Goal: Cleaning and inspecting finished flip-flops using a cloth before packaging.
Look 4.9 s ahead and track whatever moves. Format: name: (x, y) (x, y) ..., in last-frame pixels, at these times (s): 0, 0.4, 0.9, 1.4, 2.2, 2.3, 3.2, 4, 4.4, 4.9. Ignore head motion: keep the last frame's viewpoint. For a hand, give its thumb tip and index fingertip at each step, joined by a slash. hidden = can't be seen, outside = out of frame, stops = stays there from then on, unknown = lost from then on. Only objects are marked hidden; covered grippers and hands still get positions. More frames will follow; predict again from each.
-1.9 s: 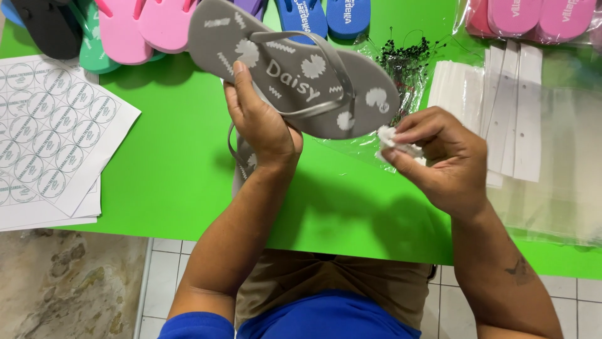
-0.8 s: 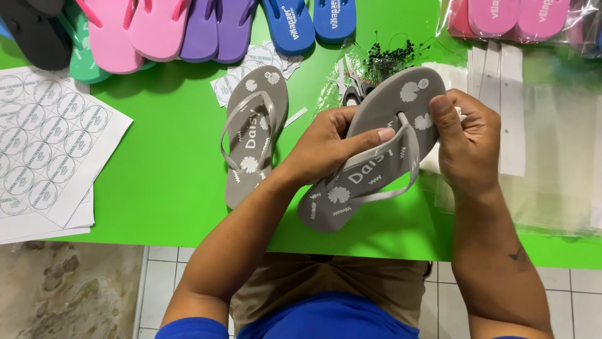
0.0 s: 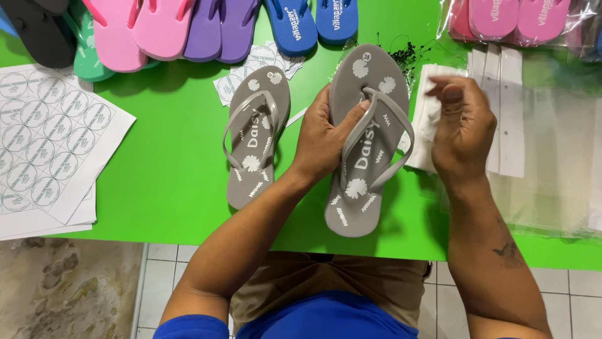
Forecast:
grey Daisy flip-flop, right foot: (365, 139) (376, 185) (369, 162) (332, 107) (416, 99) (432, 96) (315, 141) (302, 147) (303, 150) (324, 157)
grey Daisy flip-flop, left foot: (255, 136) (255, 136) (255, 136) (255, 136) (255, 136) (255, 136) (259, 155) (271, 156) (271, 156) (276, 158)
crumpled white cloth: (433, 115) (389, 113) (394, 116) (399, 120) stops
left hand: (366, 104)/(362, 86) (405, 162)/(404, 146) (377, 116)/(386, 121) (296, 74)/(301, 70) (317, 78)/(321, 54) (311, 76)/(312, 54) (253, 122)/(248, 111) (265, 132)/(254, 106) (265, 137)/(254, 93) (264, 126)/(266, 94)
right hand: (453, 85)/(429, 83) (407, 113)/(406, 111) (465, 86)/(428, 92) (370, 135)/(364, 134) (453, 97)/(456, 92) (467, 92)/(468, 93) (363, 131)/(365, 111) (342, 146)/(352, 114) (341, 146)/(352, 113) (348, 147)/(363, 105)

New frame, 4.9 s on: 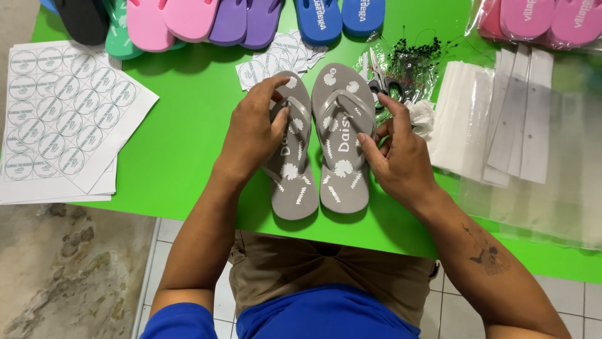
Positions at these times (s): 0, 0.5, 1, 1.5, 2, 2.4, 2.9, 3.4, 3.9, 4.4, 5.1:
grey Daisy flip-flop, right foot: (342, 137) (359, 139) (350, 133) (343, 117) stops
crumpled white cloth: (420, 117) (420, 117) (420, 117) (412, 105) (422, 100) stops
left hand: (282, 112)/(287, 79) (291, 103)/(295, 84) (302, 109)/(304, 88) (368, 95)/(378, 71) (446, 156)/(423, 100) (441, 159)/(424, 104) (436, 155)/(417, 102) (432, 156)/(420, 104) (432, 157)/(420, 105) (431, 156)/(419, 105) (433, 136)/(432, 90)
right hand: (364, 137)/(383, 96) (380, 133)/(386, 99) (378, 134)/(377, 110) (417, 101)/(411, 99) (501, 65)/(487, 72) (466, 41)/(460, 35) (427, 44)/(426, 32) (431, 40)/(437, 35) outside/(480, 4) outside outside/(486, 15)

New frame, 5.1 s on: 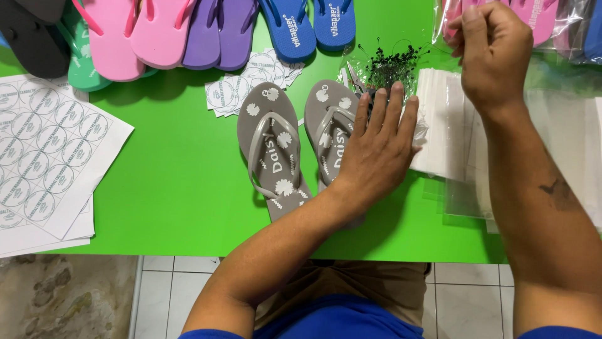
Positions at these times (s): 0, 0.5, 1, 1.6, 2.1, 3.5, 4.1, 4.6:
grey Daisy flip-flop, left foot: (274, 154) (274, 154) (274, 154) (283, 158) (296, 150) stops
thin black tag loop fastener: hidden (407, 100) (406, 106) (368, 135) (359, 137) (347, 126) (338, 119) (341, 118)
left hand: (417, 144)/(411, 101) (407, 105)/(409, 117) (400, 109)/(394, 112) (323, 125)/(286, 157) (322, 128)/(318, 143) (309, 126)/(305, 129) (331, 118)/(331, 115) (332, 119)/(334, 113)
right hand: (469, 9)/(454, 26) (418, 98)/(402, 92) (413, 102)/(419, 91) (378, 140)/(378, 136) (369, 137)/(368, 133) (358, 127)/(363, 125) (341, 128)/(350, 122) (343, 124)/(348, 117)

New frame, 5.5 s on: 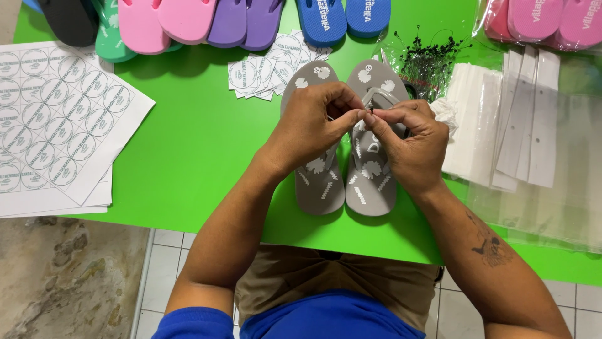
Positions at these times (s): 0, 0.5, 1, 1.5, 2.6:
left hand: (362, 114)/(363, 108) (365, 116)/(373, 103) (369, 113)/(375, 106) (369, 114)/(367, 114) (358, 109)/(359, 112)

